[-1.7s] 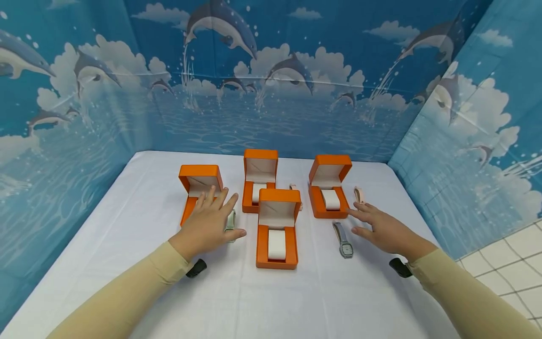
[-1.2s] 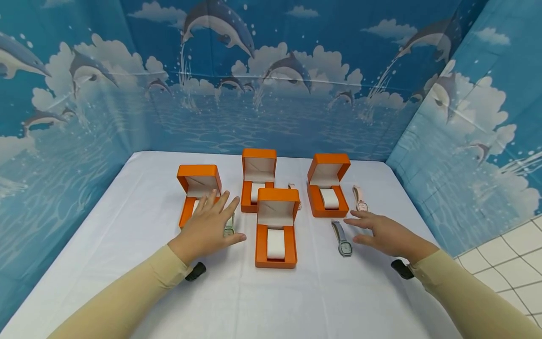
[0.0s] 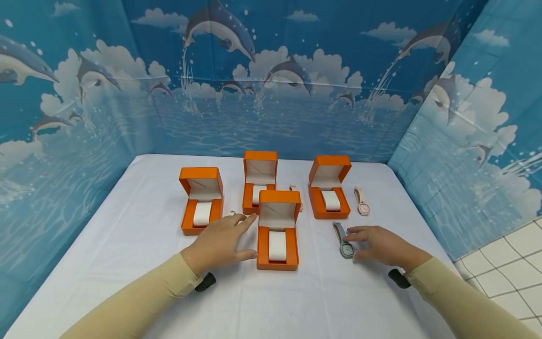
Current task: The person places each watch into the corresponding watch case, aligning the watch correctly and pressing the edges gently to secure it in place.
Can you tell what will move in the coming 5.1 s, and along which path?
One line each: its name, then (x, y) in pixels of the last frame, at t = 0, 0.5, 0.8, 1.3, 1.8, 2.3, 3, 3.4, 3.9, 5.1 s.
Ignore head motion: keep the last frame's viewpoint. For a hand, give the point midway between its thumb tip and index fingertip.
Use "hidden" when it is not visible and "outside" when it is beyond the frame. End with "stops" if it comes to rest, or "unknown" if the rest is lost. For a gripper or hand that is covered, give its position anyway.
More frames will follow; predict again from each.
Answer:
grey-blue wristwatch: (345, 246) (344, 245) (343, 245) (343, 245) (340, 244) (339, 244) (337, 243) (335, 242) (333, 241) (331, 239)
left hand: (265, 236) (274, 242) (281, 245) stops
right hand: (355, 252) (353, 253) (353, 252) (353, 252) (351, 252) (350, 252) (348, 251) (347, 250) (345, 250) (341, 245)

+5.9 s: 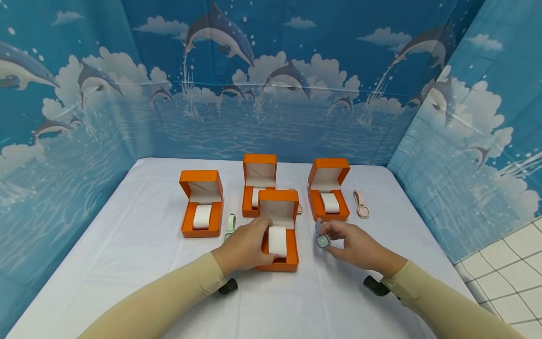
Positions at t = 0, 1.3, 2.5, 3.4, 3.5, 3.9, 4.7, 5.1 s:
grey-blue wristwatch: (322, 237) (300, 213) (292, 208) (288, 205) (288, 204) (289, 204) (291, 198) (290, 199)
white watch cushion: (277, 241) (282, 214) (280, 204) (279, 201) (279, 201) (280, 200) (281, 194) (282, 194)
left hand: (283, 241) (288, 213) (286, 203) (283, 200) (283, 200) (283, 200) (284, 195) (284, 194)
right hand: (331, 244) (310, 223) (303, 214) (299, 204) (299, 203) (299, 202) (299, 199) (298, 196)

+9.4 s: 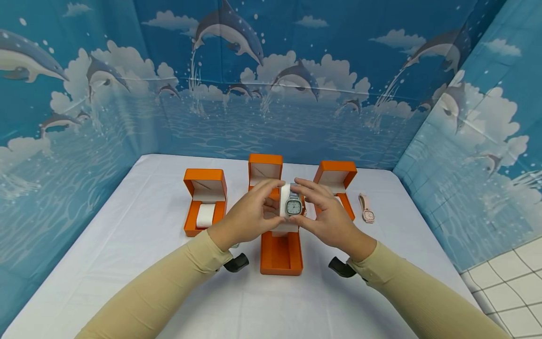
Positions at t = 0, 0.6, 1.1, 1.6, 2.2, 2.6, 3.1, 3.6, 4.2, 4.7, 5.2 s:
grey-blue wristwatch: (293, 204) (294, 205) (293, 207) (293, 208) (293, 210) (292, 209) (292, 211) (292, 211) (291, 213) (291, 217) (290, 227)
white watch cushion: (290, 201) (291, 202) (290, 203) (291, 204) (291, 206) (290, 205) (289, 207) (289, 207) (289, 211) (289, 215) (288, 224)
left hand: (293, 201) (295, 202) (295, 203) (295, 203) (295, 204) (294, 204) (293, 205) (294, 206) (292, 208) (293, 213) (292, 224)
right hand: (299, 203) (299, 203) (299, 205) (299, 207) (299, 207) (298, 208) (297, 210) (297, 210) (297, 211) (297, 214) (300, 225)

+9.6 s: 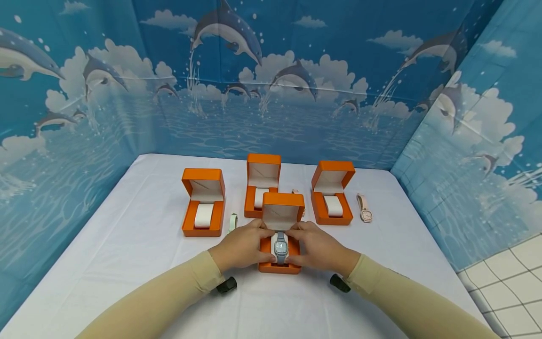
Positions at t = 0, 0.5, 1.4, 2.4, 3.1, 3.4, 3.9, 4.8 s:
left hand: (284, 247) (284, 247) (285, 247) (284, 248) (284, 248) (285, 248) (278, 215) (279, 194)
right hand: (294, 248) (293, 248) (293, 249) (294, 249) (294, 249) (294, 248) (309, 220) (306, 195)

